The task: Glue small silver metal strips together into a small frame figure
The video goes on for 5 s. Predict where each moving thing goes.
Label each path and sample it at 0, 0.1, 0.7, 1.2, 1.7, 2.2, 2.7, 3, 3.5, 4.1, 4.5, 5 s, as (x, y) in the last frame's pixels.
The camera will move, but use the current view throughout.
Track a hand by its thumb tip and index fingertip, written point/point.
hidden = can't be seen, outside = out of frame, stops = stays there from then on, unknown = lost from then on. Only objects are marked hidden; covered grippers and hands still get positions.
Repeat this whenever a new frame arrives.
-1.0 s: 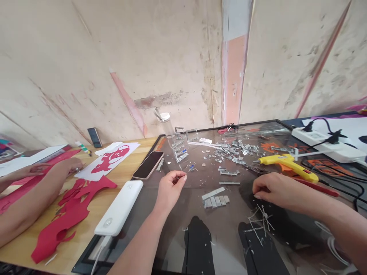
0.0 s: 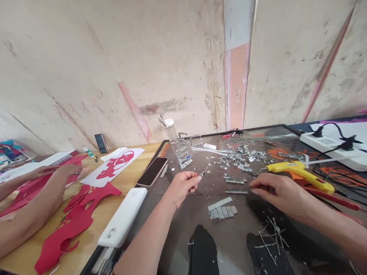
small silver metal strip: (204, 172) (210, 177) (224, 193) (226, 191) (242, 183) (240, 181) (243, 175) (231, 183) (229, 188) (229, 189) (230, 188) (231, 186)
tiny silver metal piece: hidden hidden hidden (221, 191) (210, 181) (211, 182) (212, 181) (224, 190) (226, 194) (227, 195) (227, 195) (229, 191)
left hand: (202, 179)/(200, 181) (208, 182)/(204, 185) (224, 198)/(221, 194) (222, 192)/(218, 193) (212, 181)/(211, 183) (212, 181)/(210, 182) (213, 182)/(211, 179) (225, 193)/(224, 188) (227, 194)/(226, 191) (227, 198)/(229, 192) (228, 196)/(230, 193) (231, 193)/(230, 189)
right hand: (254, 188)/(250, 190) (249, 185)/(244, 180) (227, 194)/(224, 197) (229, 192)/(230, 195) (243, 179)/(240, 182) (249, 180)/(246, 176) (247, 177)/(245, 175) (235, 190)/(232, 190) (236, 193)/(232, 199) (235, 192)/(228, 195) (236, 191)/(235, 201) (238, 189)/(235, 196)

